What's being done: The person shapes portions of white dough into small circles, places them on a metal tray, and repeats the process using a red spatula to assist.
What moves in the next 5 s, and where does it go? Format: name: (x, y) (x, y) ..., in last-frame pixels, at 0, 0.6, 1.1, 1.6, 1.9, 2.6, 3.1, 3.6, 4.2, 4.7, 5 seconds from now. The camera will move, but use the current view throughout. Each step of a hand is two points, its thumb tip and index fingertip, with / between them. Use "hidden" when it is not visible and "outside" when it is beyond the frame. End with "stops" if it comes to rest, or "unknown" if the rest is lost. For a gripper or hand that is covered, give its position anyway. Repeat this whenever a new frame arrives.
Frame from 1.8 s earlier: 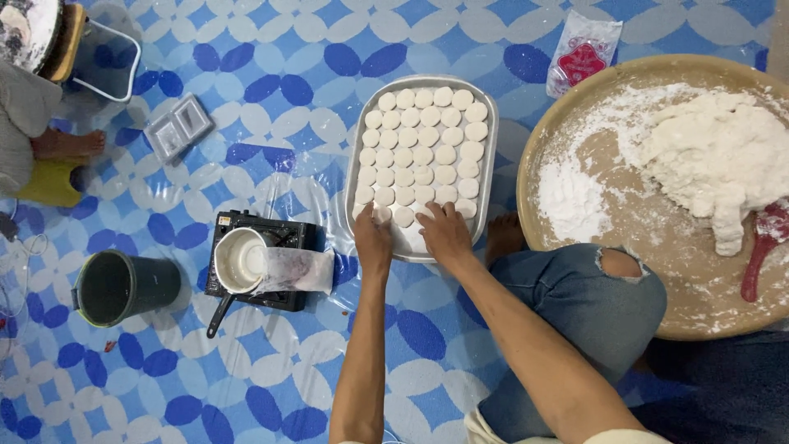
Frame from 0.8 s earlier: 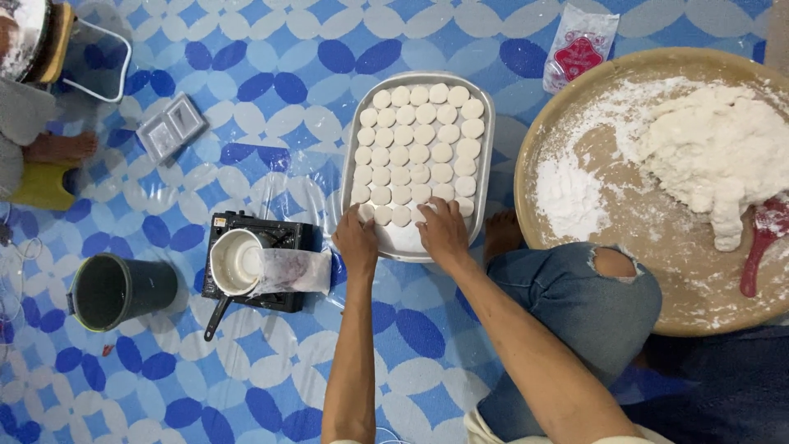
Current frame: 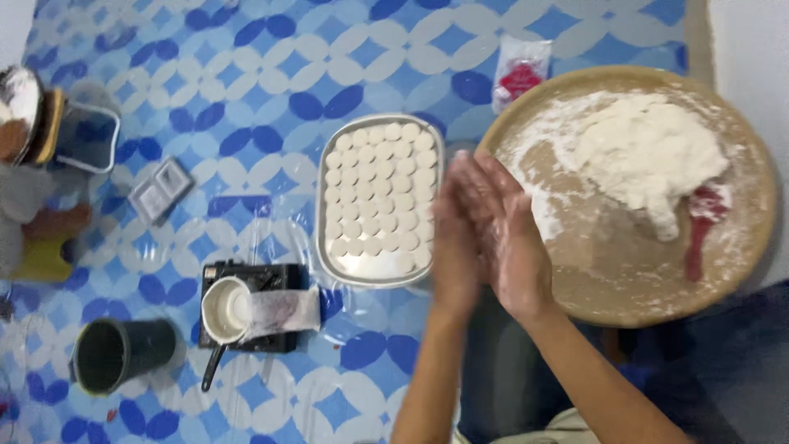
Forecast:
left hand: (436, 212)/(453, 179) (617, 185)/(620, 168) (611, 197)/(611, 189) (602, 197)/(625, 190) (595, 169)/(621, 162) (589, 194)/(610, 193) (652, 203)/(653, 183) (603, 184)/(597, 168) (589, 196)/(582, 184) (623, 189)/(605, 175) (642, 191)/(614, 169)
right hand: (521, 192)/(475, 162) (623, 195)/(591, 184) (643, 166)/(603, 163) (659, 172)/(647, 163) (637, 185)/(614, 176) (617, 171)/(626, 134) (696, 165)/(665, 158) (639, 210)/(616, 202) (642, 210)/(603, 212) (640, 209)/(606, 214) (619, 221)/(607, 220)

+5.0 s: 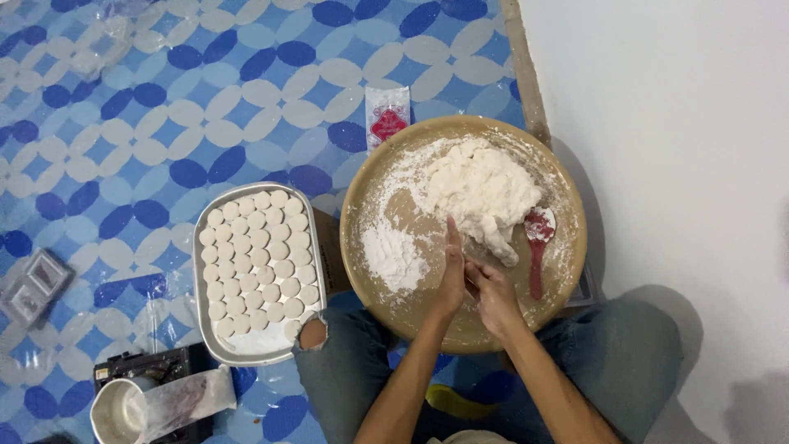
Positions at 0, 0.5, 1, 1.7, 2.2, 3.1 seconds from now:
left hand: (458, 243)/(446, 219) (503, 280)/(480, 227) (476, 263)/(463, 225) (423, 247)/(457, 224) (412, 242)/(454, 223) (410, 247)/(465, 242)
right hand: (464, 261)/(458, 259) (476, 263)/(471, 267) (474, 268)/(466, 275) (471, 262)/(470, 272) (465, 261)/(467, 259) (464, 268)/(462, 272)

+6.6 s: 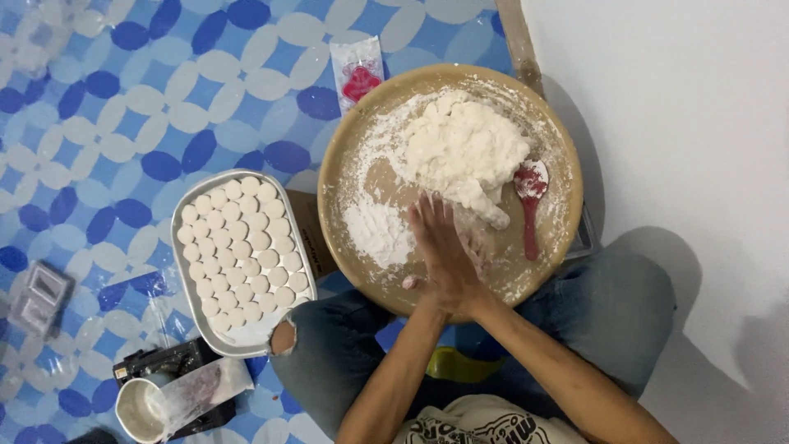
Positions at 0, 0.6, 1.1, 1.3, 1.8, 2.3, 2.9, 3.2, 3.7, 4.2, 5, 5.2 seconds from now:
elongated piece of white dough: (491, 212) (491, 212) (491, 212) (491, 212) (491, 212) (481, 220) (485, 230) (474, 244) (459, 244) (437, 227) (446, 273) (443, 276)
left hand: (407, 289)/(407, 208) (403, 246)/(452, 224) (413, 245)/(446, 218) (440, 233)/(450, 210) (433, 211)/(413, 181) (404, 212)/(423, 240) (482, 259)/(473, 221) (492, 265)/(476, 235) (432, 222)/(463, 206) (396, 220)/(436, 179) (393, 233)/(462, 237) (420, 238)/(459, 253)
right hand: (424, 258)/(426, 203) (426, 223)/(436, 177) (464, 213)/(453, 190) (462, 222)/(447, 208) (477, 229)/(462, 238) (478, 235)/(490, 222) (470, 242)/(475, 219) (481, 243)/(481, 219) (487, 207)/(478, 180) (440, 200)/(447, 161) (435, 286)/(423, 252) (446, 285)/(436, 258)

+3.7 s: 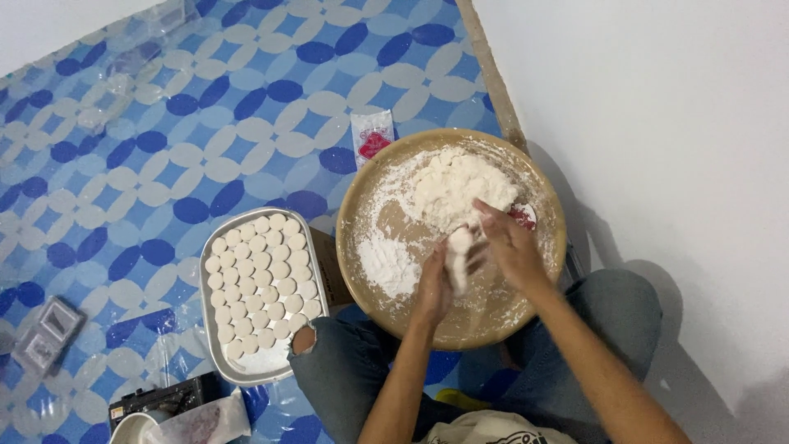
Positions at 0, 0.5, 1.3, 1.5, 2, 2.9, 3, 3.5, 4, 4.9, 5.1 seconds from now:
elongated piece of white dough: (459, 258) (440, 238) (448, 281) (445, 288) (447, 288) (455, 276) (453, 280) (457, 280) (470, 271) (462, 288) (467, 278)
left hand: (435, 239)/(461, 231) (406, 232)/(438, 205) (402, 249)/(461, 255) (425, 256)/(459, 271) (435, 260)/(454, 256) (448, 266)/(458, 266) (451, 268)/(461, 269) (455, 270)/(467, 278) (467, 272)/(473, 275) (460, 267)/(471, 279) (470, 272)/(473, 281)
right hand: (481, 223)/(472, 204) (442, 214)/(447, 189) (439, 284)/(429, 259) (448, 287)/(439, 268) (448, 287)/(442, 264) (476, 280)/(471, 247) (469, 292)/(463, 250) (465, 289)/(457, 255) (479, 274)/(479, 252) (470, 284)/(468, 257) (483, 283)/(484, 261)

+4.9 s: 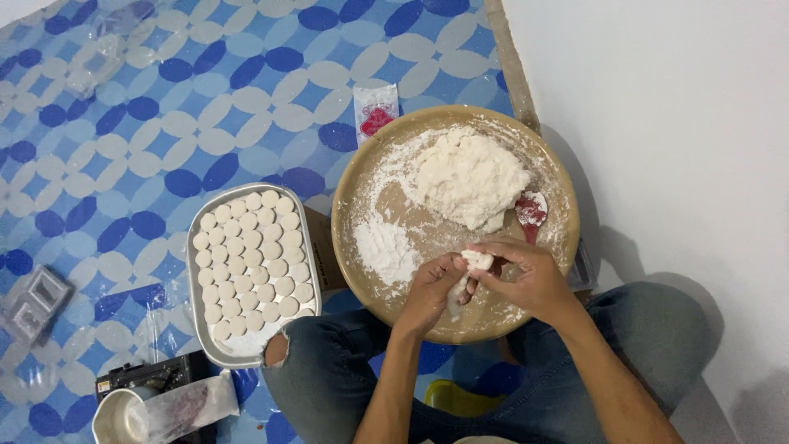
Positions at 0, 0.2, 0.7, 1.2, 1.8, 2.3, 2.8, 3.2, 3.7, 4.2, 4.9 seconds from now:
elongated piece of white dough: (464, 279) (468, 269) (447, 270) (499, 219) hidden hidden hidden hidden hidden hidden hidden
small white dough ball: hidden hidden (545, 252) (582, 240) (519, 225) (437, 265) hidden hidden hidden (468, 280) (429, 276)
left hand: (461, 255)/(472, 269) (472, 261)/(475, 271) (442, 242)/(462, 233) (513, 234)/(496, 196) (474, 212)/(456, 197) (391, 217)/(437, 191) (389, 259)/(403, 223) (350, 282)/(407, 232) (378, 261)/(463, 232) (457, 271)/(459, 239) (407, 256)/(435, 248)
right hand: (471, 275)/(471, 245) (485, 274)/(488, 251) (542, 248)/(549, 231) (589, 222)/(567, 210) (529, 214)/(519, 203) (464, 291)/(433, 242) (383, 344)/(369, 257) (383, 347)/(370, 256) (411, 296)/(410, 220) (479, 238)/(475, 181) (450, 279)/(446, 269)

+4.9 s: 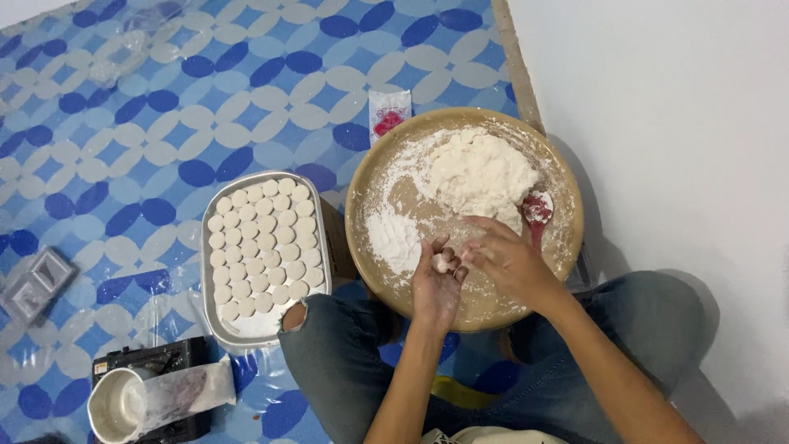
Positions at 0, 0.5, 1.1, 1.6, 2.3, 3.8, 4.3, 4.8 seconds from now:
small white dough ball: (441, 261) (459, 261) (451, 264) (463, 262) (458, 265) (466, 262) (466, 271) (472, 274)
left hand: (421, 241)/(448, 235) (468, 256)/(472, 235) (438, 249)/(454, 244) (450, 256)/(464, 239) (427, 244)/(463, 232) (461, 262)/(472, 241) (414, 247)/(474, 236) (407, 248)/(445, 222)
right hand: (464, 258)/(460, 250) (467, 275)/(477, 217) (459, 279)/(453, 255) (459, 272)/(459, 259) (467, 272)/(466, 258) (474, 272)/(467, 250) (463, 291)/(461, 263) (413, 318)/(406, 259)

